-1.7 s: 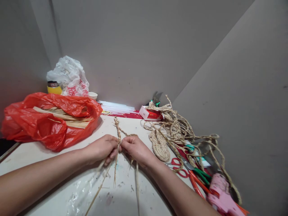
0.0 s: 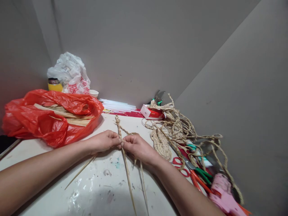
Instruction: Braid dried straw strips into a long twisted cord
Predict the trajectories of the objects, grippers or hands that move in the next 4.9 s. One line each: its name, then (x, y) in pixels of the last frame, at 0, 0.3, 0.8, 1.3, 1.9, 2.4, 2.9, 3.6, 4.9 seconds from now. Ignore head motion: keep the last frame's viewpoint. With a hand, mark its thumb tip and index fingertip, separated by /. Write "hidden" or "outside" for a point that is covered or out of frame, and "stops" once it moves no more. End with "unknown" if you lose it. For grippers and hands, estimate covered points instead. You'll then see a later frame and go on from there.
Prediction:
left hand: (125, 142)/(120, 148) (122, 142)/(117, 146) (121, 141)/(117, 147) (123, 143)/(114, 145) (124, 138)/(119, 143) (126, 140)/(119, 146) (123, 142)/(122, 148) (123, 153)/(123, 154) (122, 145)/(118, 151)
right hand: (121, 144)/(124, 150) (119, 145)/(126, 150) (124, 144)/(126, 152) (120, 148)/(121, 158) (129, 131)/(129, 139) (118, 143)/(123, 148) (120, 139)/(125, 148) (117, 144)/(123, 152) (120, 149)/(121, 155)

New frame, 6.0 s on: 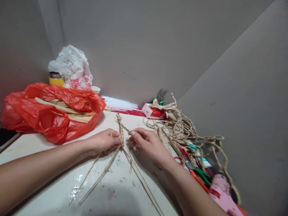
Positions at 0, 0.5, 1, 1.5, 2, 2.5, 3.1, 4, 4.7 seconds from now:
left hand: (127, 143)/(123, 146) (126, 145)/(123, 151) (121, 149)/(116, 156) (123, 180)/(118, 189) (123, 142)/(122, 150) (124, 145)/(121, 151) (124, 144)/(116, 147) (125, 150)/(118, 151) (94, 170)/(86, 179)
right hand: (128, 135)/(130, 144) (122, 139)/(127, 151) (121, 142)/(129, 151) (122, 144)/(123, 148) (124, 144)/(124, 150) (123, 147)/(126, 156) (121, 160)/(122, 171) (120, 142)/(126, 153) (121, 141)/(120, 149)

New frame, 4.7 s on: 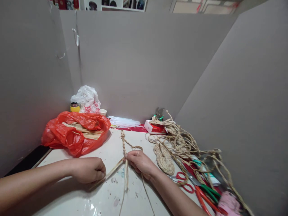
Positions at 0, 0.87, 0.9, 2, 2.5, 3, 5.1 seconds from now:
left hand: (104, 175)/(99, 182) (77, 131)/(78, 133) (78, 131)/(78, 133) (71, 151)/(74, 149) (85, 140)/(84, 141) (79, 130)/(79, 131) unknown

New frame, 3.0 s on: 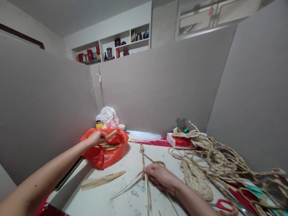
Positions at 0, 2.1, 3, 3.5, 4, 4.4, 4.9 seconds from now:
red plastic bag: (105, 148) (105, 148) (105, 148) (105, 148) (105, 147) (105, 145) (105, 139)

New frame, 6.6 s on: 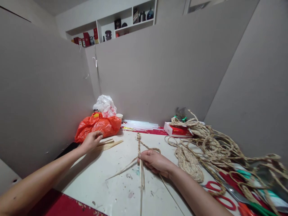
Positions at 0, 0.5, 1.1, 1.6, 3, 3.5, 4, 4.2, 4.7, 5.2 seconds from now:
wide dried straw leaf: (104, 148) (104, 147) (101, 148) (95, 167) (133, 174) (130, 171) (130, 171) (131, 171) (133, 172) (128, 150)
left hand: (103, 137)/(104, 137) (112, 145)/(111, 148) (98, 148)/(98, 151) (96, 151)/(103, 147) (138, 156)/(132, 155) (136, 153)/(135, 154) (137, 155)/(135, 155) (137, 154)/(135, 155) (138, 155)/(136, 156) (127, 132)/(125, 133)
right hand: (138, 156)/(139, 162) (138, 155)/(138, 162) (138, 155)/(138, 162) (138, 156)/(138, 162) (137, 150)/(145, 157) (136, 151)/(143, 158) (135, 152)/(142, 158) (135, 152)/(142, 157) (134, 152)/(141, 158) (136, 155)/(143, 160)

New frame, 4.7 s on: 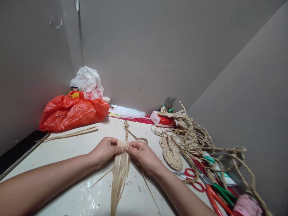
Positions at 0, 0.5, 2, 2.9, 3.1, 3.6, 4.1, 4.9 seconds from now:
wide dried straw leaf: (120, 170) (118, 148) (66, 132) stops
narrow split straw strip: hidden hidden (118, 166) (110, 174) (101, 160) (105, 170) (104, 169) (108, 176)
left hand: (127, 151)/(124, 151) (118, 124)/(114, 124) (124, 140)/(120, 140) (126, 146)/(122, 146) (126, 146)/(122, 145) (125, 146)/(124, 145) (125, 148)/(122, 152) (122, 145)/(122, 155)
right hand: (123, 147)/(129, 152) (124, 149)/(131, 155) (125, 144)/(124, 153) (125, 147)/(126, 156) (125, 147)/(126, 156) (125, 146)/(129, 156) (125, 147)/(132, 156) (122, 146)/(122, 157)

